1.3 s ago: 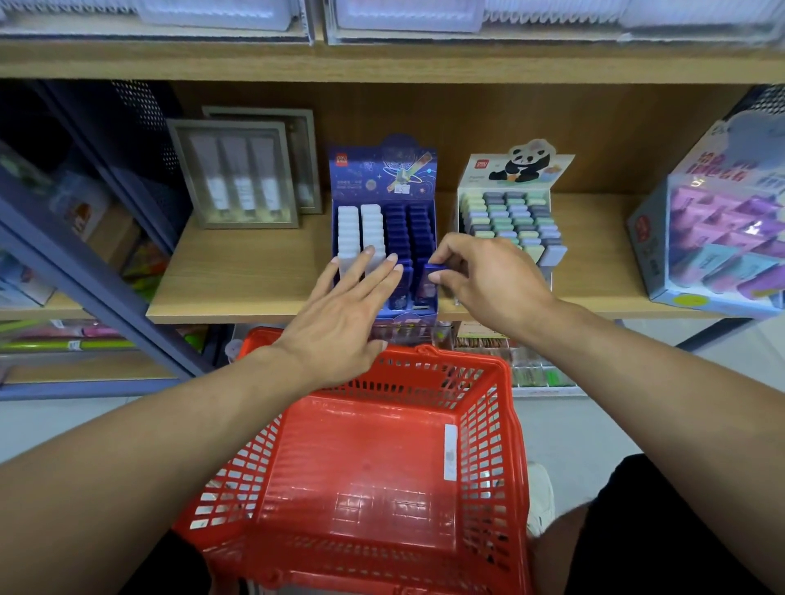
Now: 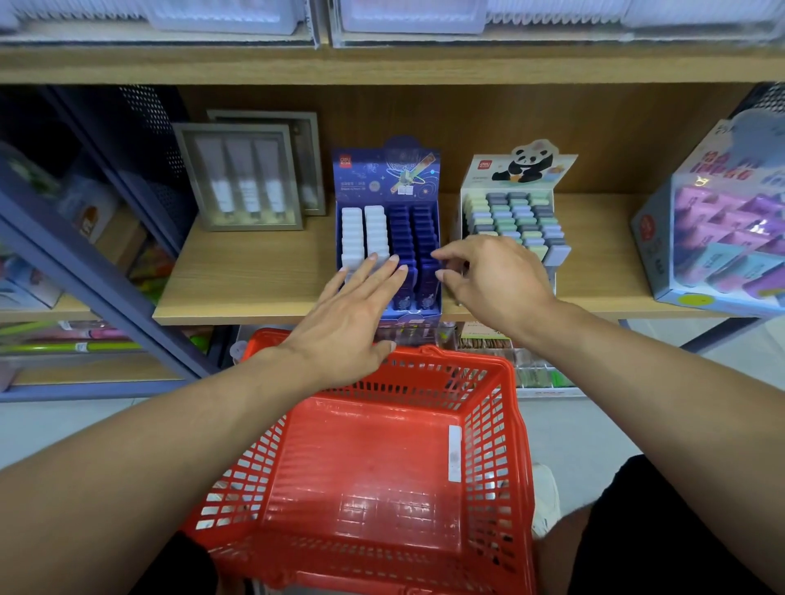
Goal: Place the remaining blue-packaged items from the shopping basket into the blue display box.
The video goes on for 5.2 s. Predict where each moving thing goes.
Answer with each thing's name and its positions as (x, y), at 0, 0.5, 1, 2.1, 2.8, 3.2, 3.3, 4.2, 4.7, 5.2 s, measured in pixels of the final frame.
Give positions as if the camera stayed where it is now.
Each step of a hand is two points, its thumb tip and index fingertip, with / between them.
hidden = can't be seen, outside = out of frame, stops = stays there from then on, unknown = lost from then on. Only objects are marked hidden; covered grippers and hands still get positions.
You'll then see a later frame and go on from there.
white slim pack: (455, 453) (455, 453) hidden (369, 291) (345, 260) (346, 288) (358, 276) (343, 276) stops
left hand: (399, 339)/(405, 260) (380, 397)/(387, 357) (335, 454)/(342, 419) (358, 356)/(326, 280) (358, 289)/(348, 307) (354, 297)/(350, 302) (354, 306)/(349, 285) (360, 347)/(334, 274) (362, 355)/(342, 277) (363, 358)/(346, 286)
right hand: (440, 263)/(431, 248) (451, 398)/(448, 401) (435, 430)/(440, 426) (370, 310)/(386, 297) (339, 248)/(354, 267) (363, 256)/(373, 260) (378, 261)/(377, 249) (356, 256)/(354, 254) (353, 256)/(349, 253) (361, 264)/(354, 270)

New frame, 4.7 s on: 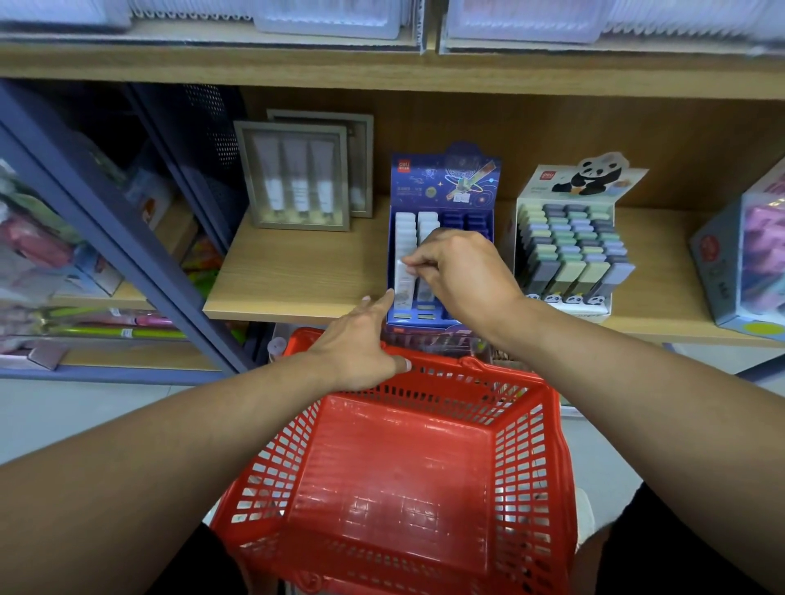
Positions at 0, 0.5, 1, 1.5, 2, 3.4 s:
white panda display box: (572, 242) (572, 242) (572, 242) (572, 246) (550, 250) (537, 249)
blue display box: (442, 231) (442, 231) (442, 231) (442, 231) (445, 245) (431, 243)
left hand: (413, 364)/(393, 283) (412, 366)/(396, 291) (412, 343)/(404, 264) (402, 328)/(393, 265) (407, 328)/(394, 267) (398, 321)/(385, 280)
right hand: (410, 263)/(405, 259) (416, 272)/(408, 277) (628, 218)/(656, 214) (583, 247)/(614, 253) (563, 253)/(587, 258) (552, 320)/(571, 329)

